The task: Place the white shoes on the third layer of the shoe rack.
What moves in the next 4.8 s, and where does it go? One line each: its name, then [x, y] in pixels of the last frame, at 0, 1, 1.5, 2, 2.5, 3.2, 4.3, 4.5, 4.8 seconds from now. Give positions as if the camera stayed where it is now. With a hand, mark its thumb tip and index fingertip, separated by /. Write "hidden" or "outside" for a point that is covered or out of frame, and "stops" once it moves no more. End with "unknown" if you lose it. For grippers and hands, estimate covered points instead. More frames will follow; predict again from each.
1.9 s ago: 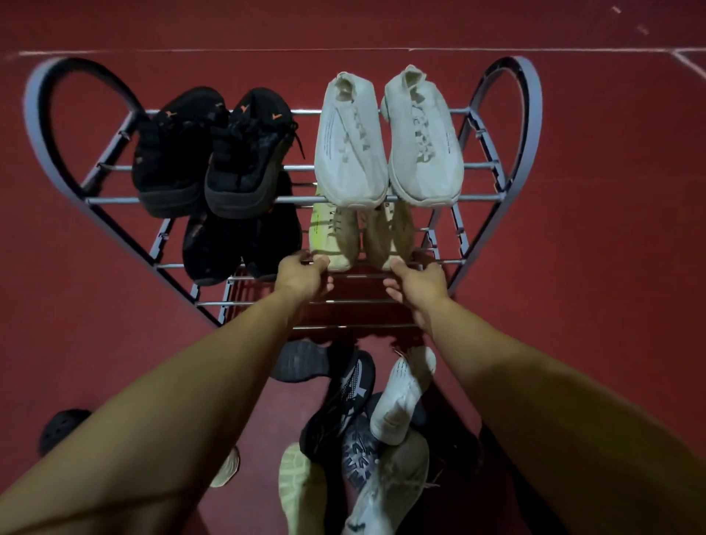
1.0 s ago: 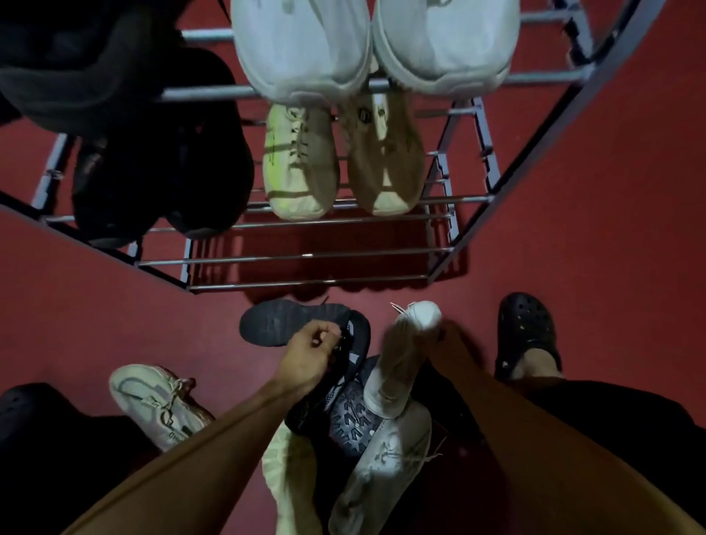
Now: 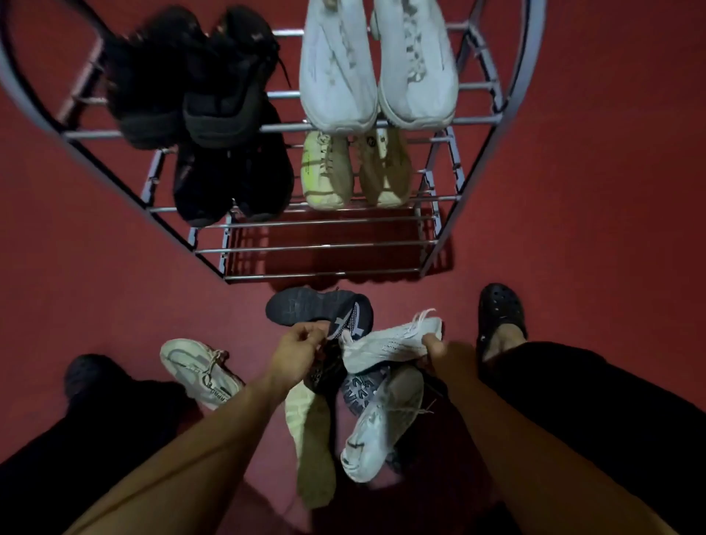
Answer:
white knit lace-up sneaker: [392, 343] [377, 332] [385, 324] [393, 332] [390, 339] [381, 329] [301, 248] [286, 234] [277, 233]
white knit lace-up sneaker: [383, 424] [381, 426] [378, 413] [347, 352] [344, 358] [330, 341] [233, 259] [232, 242] [232, 240]
left hand: [323, 326]/[326, 336] [369, 426]/[357, 416] [343, 402]/[345, 404] [327, 376]/[325, 384] [388, 388]/[370, 396] [346, 378]/[340, 378] [230, 286]/[223, 285] [226, 258]/[218, 256] [222, 252]/[218, 246]
right hand: [421, 336]/[425, 365] [406, 352]/[406, 343] [419, 345]/[415, 337] [416, 366]/[416, 356] [413, 375]/[411, 369] [408, 367]/[404, 359] [304, 278]/[306, 271] [288, 253]/[286, 244] [276, 250]/[282, 252]

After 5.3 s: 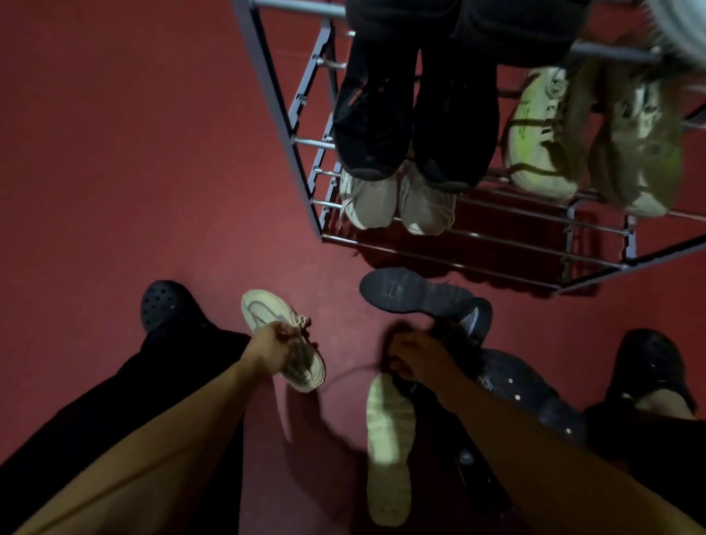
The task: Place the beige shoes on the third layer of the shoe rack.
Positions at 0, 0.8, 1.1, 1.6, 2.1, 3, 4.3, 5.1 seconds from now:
beige sneaker with grey panels: [285, 340] [284, 343] [284, 346] [280, 350] [298, 386] [396, 334] [517, 479] [686, 345]
beige sneaker with grey panels: [389, 448] [388, 448] [364, 438] [328, 351] [319, 349] [332, 353] [456, 510] [626, 366]
left hand: [289, 347]/[293, 346] [298, 381]/[302, 383] [306, 384]/[303, 383] [307, 383]/[295, 382] [283, 330]/[292, 334] [336, 389]/[333, 386] [527, 523]/[498, 506] [619, 402]/[658, 428]
right hand: [395, 347]/[392, 347] [373, 437]/[406, 436] [347, 424]/[364, 420] [344, 372]/[350, 380] [281, 393]/[289, 335] [397, 370]/[399, 337] outside/[493, 480] [642, 436]/[679, 437]

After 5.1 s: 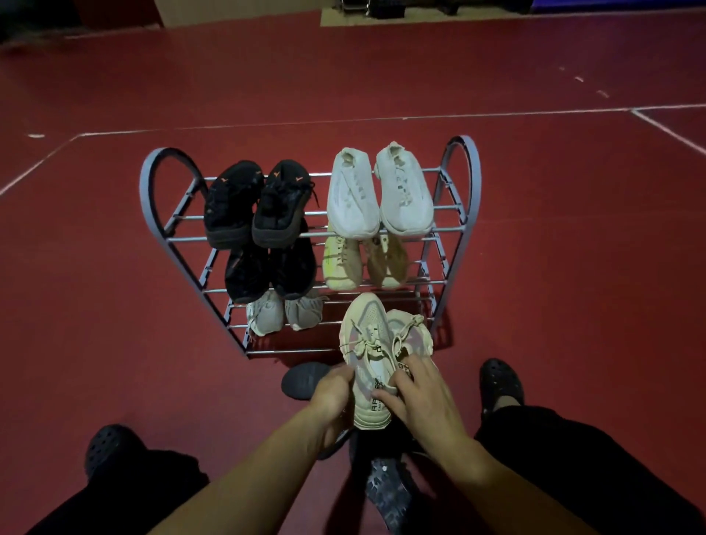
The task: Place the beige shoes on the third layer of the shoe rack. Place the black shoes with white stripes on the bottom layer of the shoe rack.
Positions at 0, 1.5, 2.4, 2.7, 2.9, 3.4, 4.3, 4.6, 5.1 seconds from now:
beige sneaker with grey panels: [410, 344] [393, 322] [395, 316] [392, 313] [393, 312] [392, 306] stops
beige sneaker with grey panels: [367, 359] [361, 321] [365, 309] [361, 312] [360, 310] stops
black sneaker with white stripes: [309, 381] [309, 381] [309, 381] [309, 381] [309, 381] [309, 381] [323, 384] [312, 374] [279, 406]
black sneaker with white stripes: [344, 401] [344, 401] [344, 401] [344, 401] [344, 401] [345, 397] [320, 400] stops
left hand: [362, 376]/[383, 383] [361, 353]/[357, 325] [361, 321]/[357, 302] [360, 326]/[350, 300] [359, 333]/[345, 310] [325, 410]/[320, 402] [276, 433]/[280, 433] [283, 435]/[288, 436] [263, 404]/[275, 414]
right hand: [374, 388]/[400, 387] [395, 348]/[391, 322] [395, 329]/[402, 315] [393, 320]/[401, 310] [391, 325]/[400, 315] [375, 404]/[377, 381] [348, 399]/[362, 397] [335, 365]/[347, 386] [284, 423]/[288, 408]

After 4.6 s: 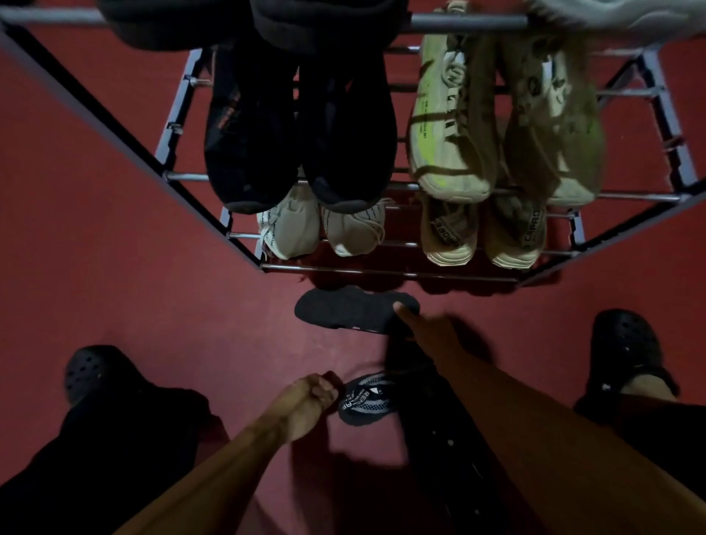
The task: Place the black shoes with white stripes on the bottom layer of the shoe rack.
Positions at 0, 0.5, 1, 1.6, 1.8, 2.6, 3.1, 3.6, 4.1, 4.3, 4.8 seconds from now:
black sneaker with white stripes: [356, 310] [298, 372] [259, 401] [265, 397] [267, 399] [268, 412] [293, 440] [293, 329] [304, 286] [310, 287] [310, 287]
black sneaker with white stripes: [383, 395] [383, 395] [391, 393] [393, 390] [393, 390] [385, 408] [389, 387] [372, 326] [369, 282] [373, 284] [376, 282]
left hand: [317, 395]/[325, 403] [288, 359]/[306, 373] [277, 454]/[282, 429] [267, 458]/[281, 439] [285, 452]/[291, 429] [293, 456]/[288, 418] [275, 466]/[287, 407] [278, 380]/[288, 350] [286, 306]/[301, 283] [316, 309]/[313, 273] [312, 316]/[316, 319]
right hand: [395, 305]/[407, 333] [322, 403]/[327, 377] [358, 439]/[360, 411] [343, 426]/[355, 392] [346, 432]/[356, 409] [344, 433]/[355, 417] [383, 434]/[374, 415] [359, 382]/[364, 388] [378, 285]/[372, 288] [383, 314]/[375, 289] [371, 302]/[388, 294]

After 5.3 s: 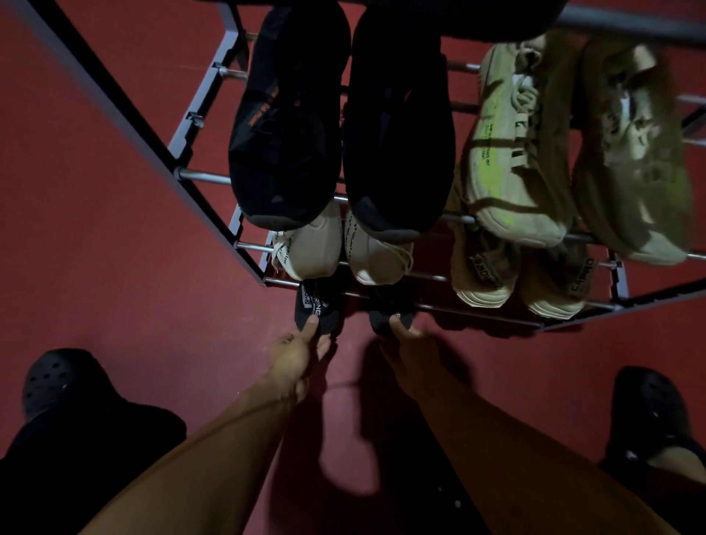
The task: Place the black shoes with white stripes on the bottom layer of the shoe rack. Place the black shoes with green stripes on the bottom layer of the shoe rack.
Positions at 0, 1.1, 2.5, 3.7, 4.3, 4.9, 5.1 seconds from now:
black sneaker with white stripes: [318, 307] [331, 289] stops
black sneaker with white stripes: [390, 310] [382, 296] stops
black sneaker with green stripes: hidden hidden [535, 491] [424, 454] [350, 454] [350, 451] [355, 459]
black sneaker with green stripes: [447, 494] [447, 494] [447, 494] [447, 494] [442, 520] [459, 506] [488, 474]
left hand: [321, 318]/[325, 327] [343, 375]/[334, 352] [433, 485]/[414, 465] [406, 423]/[405, 429] [330, 467]/[334, 465] [360, 513]/[354, 477] [348, 498]/[355, 510]
right hand: [389, 320]/[386, 315] [405, 380]/[408, 358] [520, 518]/[529, 472] [440, 495]/[441, 472] [431, 521]/[459, 485] [438, 508]/[461, 491] [457, 463]/[481, 442]

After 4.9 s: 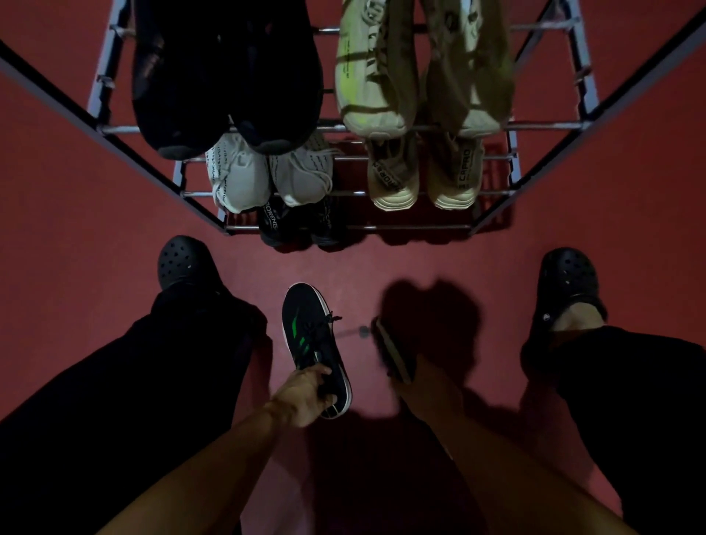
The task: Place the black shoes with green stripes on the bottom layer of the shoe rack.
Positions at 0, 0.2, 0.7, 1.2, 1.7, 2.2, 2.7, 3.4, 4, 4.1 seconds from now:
black sneaker with green stripes: [316, 350] [316, 351] [314, 351] [314, 350] [315, 351] [317, 352] [350, 381] [395, 410] [424, 312] [419, 298]
black sneaker with green stripes: [406, 375] [423, 346] [401, 325] [403, 324] [403, 322] [402, 333] [407, 376] [469, 431] [489, 301] [480, 286]
left hand: [331, 393]/[327, 371] [319, 383]/[324, 389] [330, 398]/[325, 373] [336, 403]/[333, 383] [328, 411]/[329, 399] [337, 390]/[343, 377] [359, 397]/[360, 363] [412, 403]/[432, 397] [415, 353]/[436, 368] [406, 347]/[424, 355]
right hand: [387, 377]/[410, 366] [396, 340]/[418, 325] [393, 396]/[396, 367] [400, 388]/[407, 378] [397, 384]/[393, 358] [403, 380]/[408, 393] [409, 405]/[393, 358] [415, 433]/[434, 395] [426, 352]/[448, 325] [427, 354]/[451, 342]

